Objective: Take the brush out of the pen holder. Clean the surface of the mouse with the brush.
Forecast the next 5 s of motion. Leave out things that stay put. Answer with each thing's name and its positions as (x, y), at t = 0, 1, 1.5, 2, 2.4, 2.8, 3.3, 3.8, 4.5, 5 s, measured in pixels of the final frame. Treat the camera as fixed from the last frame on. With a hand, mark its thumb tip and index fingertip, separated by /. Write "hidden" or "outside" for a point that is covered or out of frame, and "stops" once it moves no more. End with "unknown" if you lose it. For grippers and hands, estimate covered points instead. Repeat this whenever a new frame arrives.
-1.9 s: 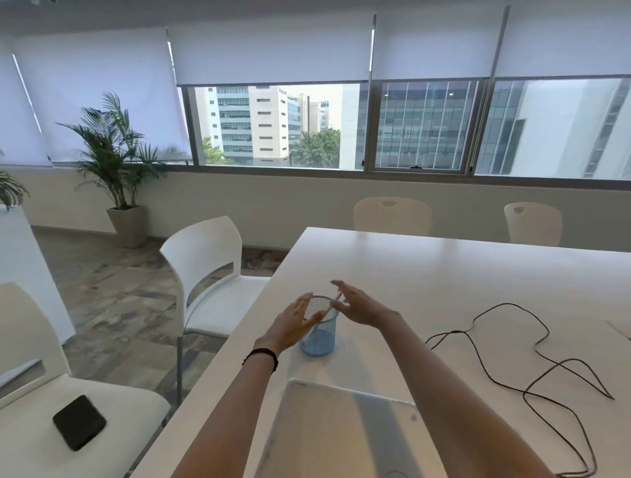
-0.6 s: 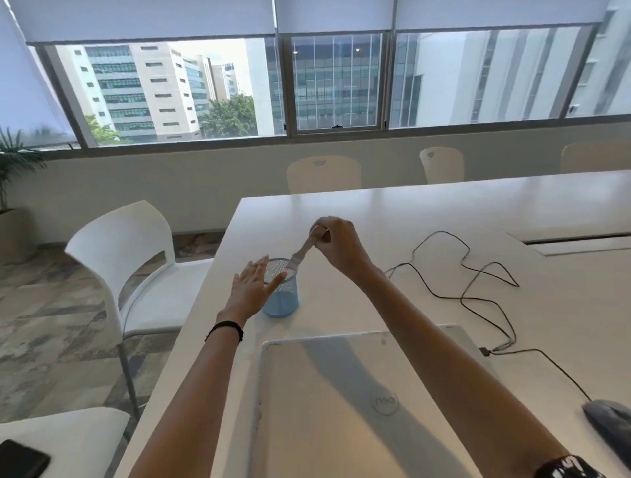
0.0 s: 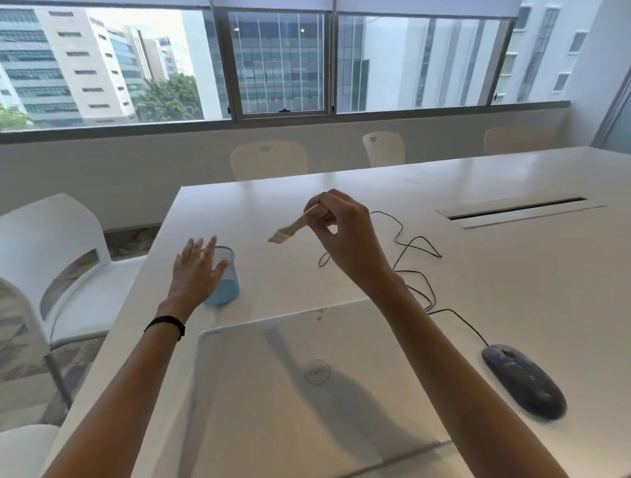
small flat brush with wooden handle: (297, 225) (560, 279) (602, 313) (604, 337) (604, 334) (599, 332) (597, 333) (620, 338) outside outside
black wired computer mouse: (524, 380) (524, 380) (524, 380) (517, 379) (518, 379) (517, 379) (521, 377) (534, 379) (568, 417) (561, 429)
left hand: (225, 260)/(210, 235) (459, 337)/(447, 290) (543, 406)/(496, 328) (551, 425)/(502, 337) (552, 425)/(500, 327) (552, 424)/(498, 325) (550, 419)/(505, 322) (571, 427)/(519, 323) outside/(556, 354) outside/(548, 360)
right hand: (313, 218)/(310, 215) (574, 278)/(575, 274) (616, 313)/(621, 305) (616, 338)/(622, 331) (616, 336)/(620, 327) (609, 332)/(616, 325) (607, 333)/(614, 325) (625, 335)/outside outside outside

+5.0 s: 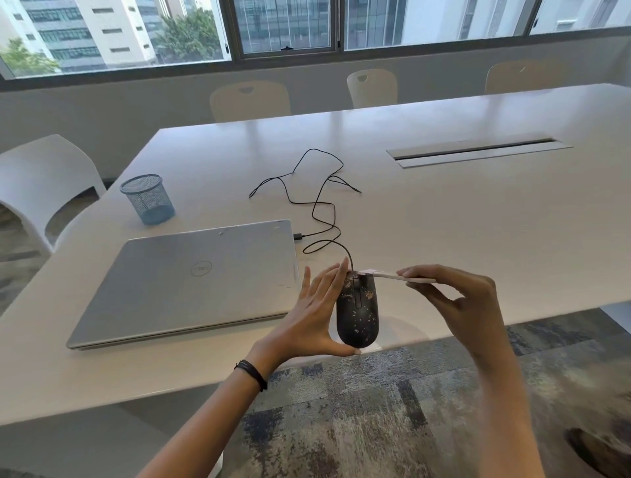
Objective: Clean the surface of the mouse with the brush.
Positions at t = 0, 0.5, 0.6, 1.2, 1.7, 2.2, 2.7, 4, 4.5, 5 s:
small flat brush with wooden handle: (396, 277) (393, 275) (391, 281) (392, 301) (392, 284) (393, 280) (400, 279) (383, 319) (383, 304) (390, 312)
black wired computer mouse: (357, 309) (357, 314) (358, 317) (353, 327) (349, 322) (349, 315) (350, 313) (323, 356) (326, 346) (334, 349)
left hand: (366, 348)/(344, 255) (366, 356)/(343, 259) (366, 359)/(344, 260) (362, 371)/(341, 270) (357, 366)/(337, 267) (358, 356)/(338, 259) (357, 353)/(340, 258) (331, 405)/(314, 298) (336, 390)/(315, 291) (345, 395)/(320, 295)
right hand: (408, 284)/(404, 274) (405, 280)/(405, 267) (403, 285)/(400, 273) (411, 305)/(404, 295) (407, 293)/(400, 281) (408, 288)/(400, 276) (416, 278)/(409, 270) (399, 321)/(393, 312) (400, 300)/(394, 292) (407, 307)/(400, 298)

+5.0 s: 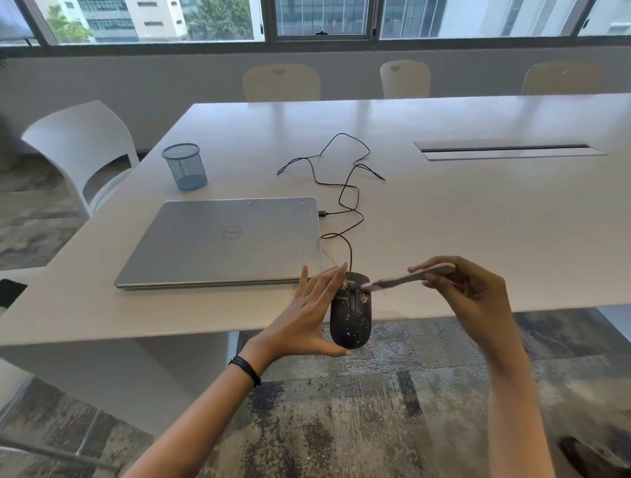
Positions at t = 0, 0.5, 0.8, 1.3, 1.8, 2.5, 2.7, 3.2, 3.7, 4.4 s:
small flat brush with wooden handle: (408, 278) (417, 285) (416, 294) (423, 293) (434, 301) (439, 285) (412, 284) (415, 303) (410, 307) (421, 298)
black wired computer mouse: (351, 310) (354, 314) (358, 316) (363, 317) (371, 316) (367, 313) stops
left hand: (357, 351)/(344, 261) (360, 356)/(348, 266) (364, 357)/(352, 268) (370, 359)/(360, 270) (377, 357)/(359, 266) (377, 355)/(360, 264) (376, 353)/(355, 262) stops
right hand: (425, 275)/(419, 265) (429, 287)/(426, 277) (434, 294)/(430, 281) (439, 290)/(434, 280) (452, 298)/(446, 289) (450, 289)/(446, 277) (418, 288)/(413, 276) (424, 297)/(414, 291) (416, 305)/(405, 301) (439, 294)/(435, 283)

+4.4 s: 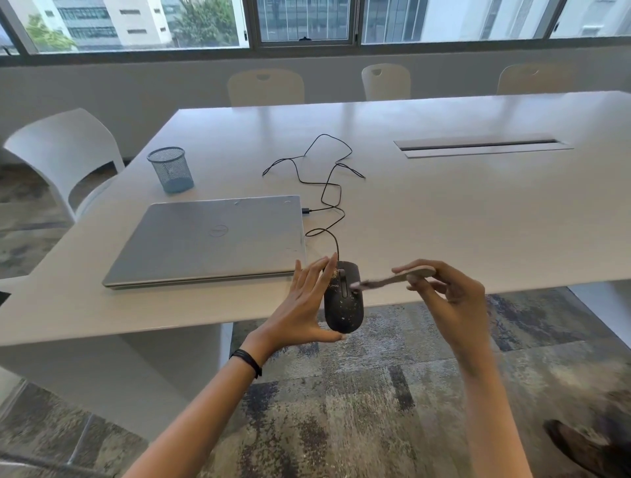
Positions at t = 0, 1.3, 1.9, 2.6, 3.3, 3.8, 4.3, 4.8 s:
small flat brush with wooden handle: (392, 279) (394, 274) (399, 281) (405, 301) (396, 302) (398, 299) (404, 295) (408, 304)
right hand: (408, 275)/(404, 265) (409, 274)/(404, 262) (413, 284)/(407, 274) (420, 294)/(412, 283) (410, 295)/(401, 285) (417, 287)/(412, 276) (426, 285)/(426, 273) (433, 294)/(433, 282)

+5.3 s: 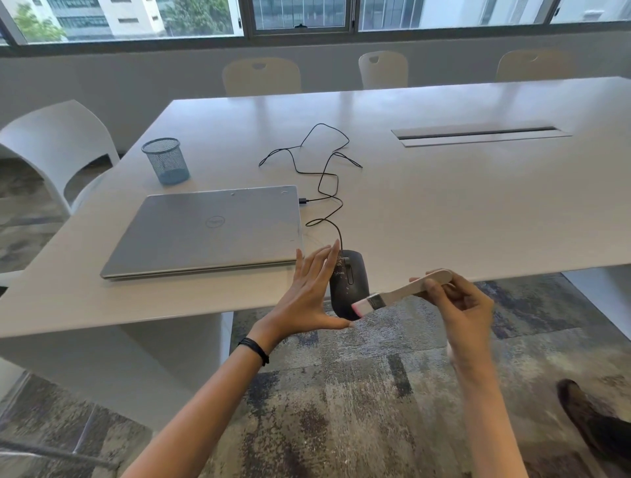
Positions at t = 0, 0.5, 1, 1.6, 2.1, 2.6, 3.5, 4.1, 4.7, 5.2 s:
small flat brush with wooden handle: (402, 293) (388, 292) (414, 265) (363, 270) (361, 266) (359, 268) (364, 275) (365, 279) (362, 284) (359, 299)
right hand: (427, 284)/(428, 271) (413, 280)/(414, 269) (444, 266)/(451, 257) (376, 281)/(370, 268) (372, 278)/(366, 267) (371, 280)/(364, 268) (375, 284)/(370, 269) (378, 288)/(372, 271) (373, 291)/(365, 279) (371, 303)/(360, 293)

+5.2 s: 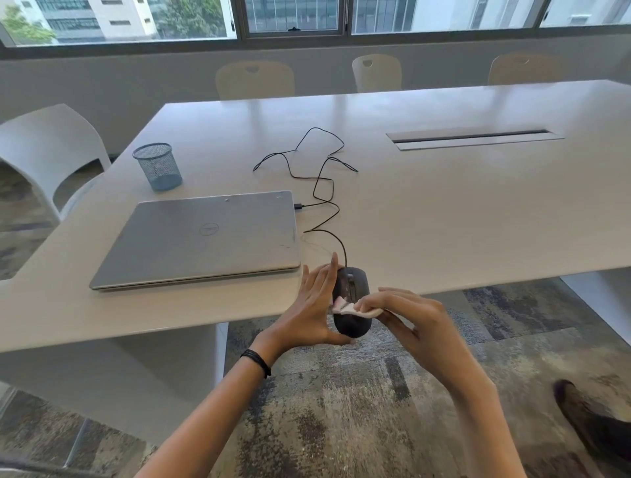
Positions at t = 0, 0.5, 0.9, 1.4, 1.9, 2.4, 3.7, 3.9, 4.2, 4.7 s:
small flat brush with wooden handle: (357, 310) (365, 304) (375, 287) (381, 292) (380, 305) (379, 307) (381, 298) (383, 304) (390, 297) (390, 300)
right hand: (369, 314)/(358, 304) (380, 307)/(367, 297) (392, 291)/(386, 280) (394, 293)/(387, 279) (395, 305)/(386, 297) (393, 308)/(383, 296) (394, 301)/(386, 293) (397, 301)/(391, 291) (402, 293)/(399, 281) (403, 294)/(399, 282)

